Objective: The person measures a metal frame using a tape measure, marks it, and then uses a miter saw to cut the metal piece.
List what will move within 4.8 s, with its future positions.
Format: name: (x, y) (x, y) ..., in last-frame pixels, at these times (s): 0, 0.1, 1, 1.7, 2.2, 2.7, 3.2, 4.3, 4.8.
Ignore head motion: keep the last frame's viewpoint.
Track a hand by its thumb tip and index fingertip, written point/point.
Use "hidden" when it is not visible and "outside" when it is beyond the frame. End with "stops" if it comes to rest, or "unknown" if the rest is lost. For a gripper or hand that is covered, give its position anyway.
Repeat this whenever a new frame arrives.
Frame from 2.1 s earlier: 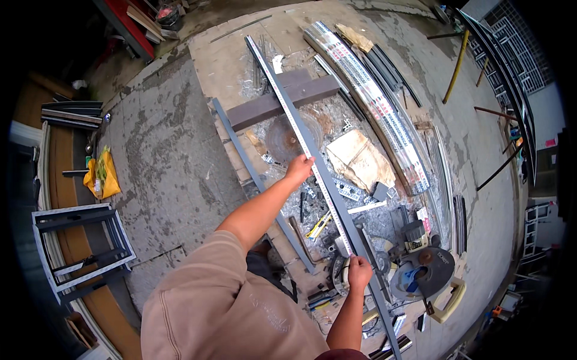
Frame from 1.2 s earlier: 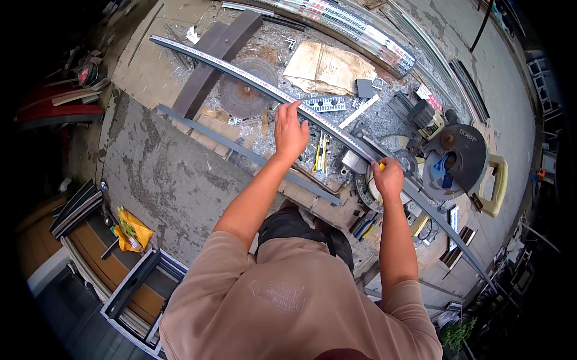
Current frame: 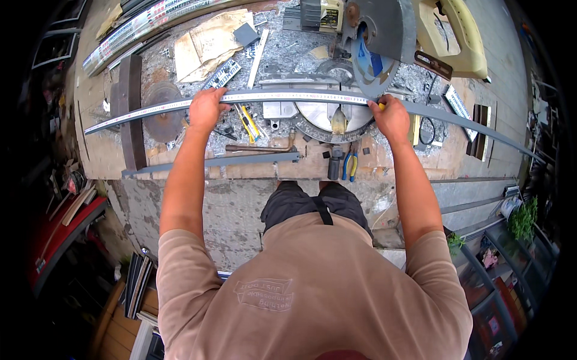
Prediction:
yellow tape measure: (381, 106) (381, 107) (384, 116) (382, 118) (385, 117) (384, 118) (381, 118) stops
yellow utility knife: (248, 123) (248, 123) (248, 123) (248, 123) (239, 116) (278, 140) (302, 133) (315, 138) (326, 137)
left hand: (227, 106)/(225, 91) (222, 107)/(221, 91) (218, 108)/(219, 88) (260, 149)/(257, 141) (246, 121)/(234, 120) (284, 134)/(280, 129) (306, 127)/(303, 122) (312, 127)/(317, 123) (327, 125)/(326, 119)

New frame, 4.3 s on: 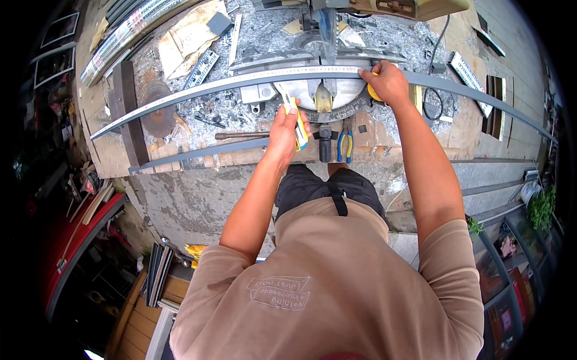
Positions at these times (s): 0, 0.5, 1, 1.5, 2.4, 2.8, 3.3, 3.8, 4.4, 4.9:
yellow utility knife: (295, 119) (305, 116) (322, 117) (341, 114) (351, 108) stops
left hand: (293, 107)/(300, 102) (308, 103)/(310, 97) (325, 94)/(330, 93) (344, 84)/(351, 87) (348, 79)/(360, 84) stops

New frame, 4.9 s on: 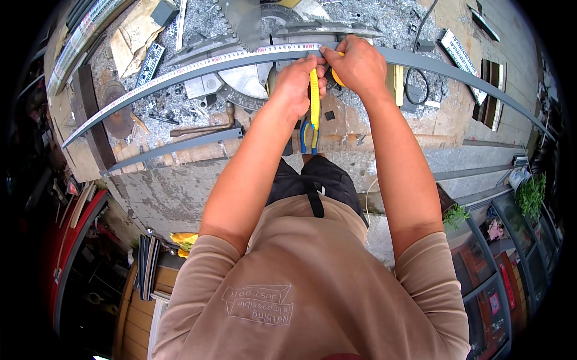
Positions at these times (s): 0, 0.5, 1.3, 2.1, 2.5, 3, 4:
yellow tape measure: (337, 76) (338, 75) (337, 76) (341, 76) (340, 76) (339, 75) (349, 74)
yellow utility knife: (315, 95) (313, 95) (311, 96) (305, 126) (339, 117) (342, 122) (342, 122)
left hand: (313, 56)/(323, 62) (312, 58)/(323, 63) (312, 60)/(324, 61) (334, 125)/(325, 114) (350, 121)/(342, 109) (321, 128)/(324, 118) (203, 180)/(208, 179)

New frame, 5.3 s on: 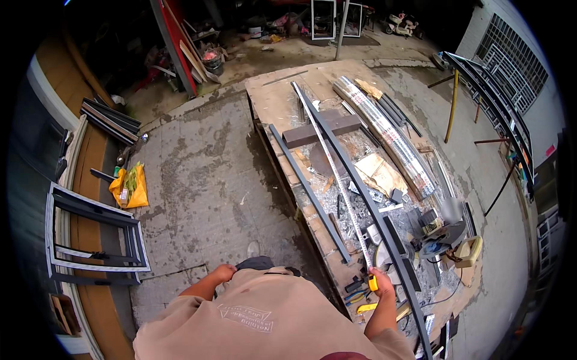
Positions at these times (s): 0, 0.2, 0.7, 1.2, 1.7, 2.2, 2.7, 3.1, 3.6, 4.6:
long grey metal bar: (371, 209) (371, 209) (371, 209) (371, 209) (356, 168) (348, 167) (330, 125) (339, 126) (344, 128) (347, 134)
yellow tape measure: (372, 283) (345, 264) (302, 252) (324, 224) (331, 198) stops
left hand: (235, 270)/(236, 273) (230, 253)/(232, 256) (191, 232)/(193, 233) (221, 190)/(223, 193) (221, 180)/(222, 183) (279, 106)/(282, 110) (296, 80)/(307, 82) (301, 71)/(306, 74) (305, 71)/(308, 73) (307, 74)/(309, 78)
right hand: (370, 268)/(369, 271) (344, 248)/(343, 252) (299, 232)/(296, 240) (332, 210)/(326, 219) (336, 164)/(348, 157) (338, 165)/(348, 163) (338, 152)/(351, 151) (348, 156)/(364, 152) (352, 157)/(370, 156) (356, 163)/(371, 161)

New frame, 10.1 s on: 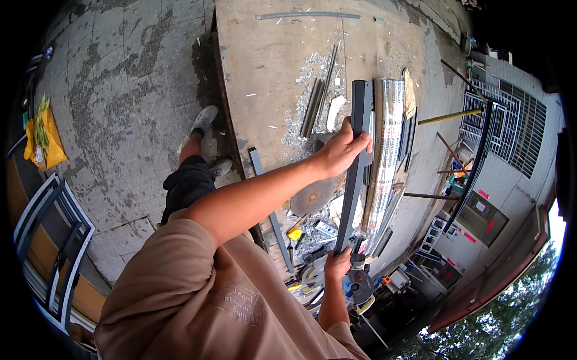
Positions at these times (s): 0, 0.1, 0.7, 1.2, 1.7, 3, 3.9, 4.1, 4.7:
long grey metal bar: (343, 236) (343, 235) (342, 234) (343, 235) (343, 235) (320, 275) (320, 282) (319, 281) (316, 283)
left hand: (367, 134)/(366, 130) (369, 137)/(365, 132) (368, 144)/(356, 138) (369, 144)/(357, 139) (370, 144)/(355, 141) (302, 218)/(312, 210) (301, 209)/(311, 204) (305, 205)/(316, 200) (306, 204)/(322, 201)
right hand: (334, 251)/(345, 249) (334, 251)/(345, 249) (334, 250)/(343, 249) (335, 249)/(345, 249) (334, 250)/(344, 249) (311, 227)/(312, 227) (315, 263)/(325, 264) (318, 276)/(310, 281) (318, 276)/(313, 271)

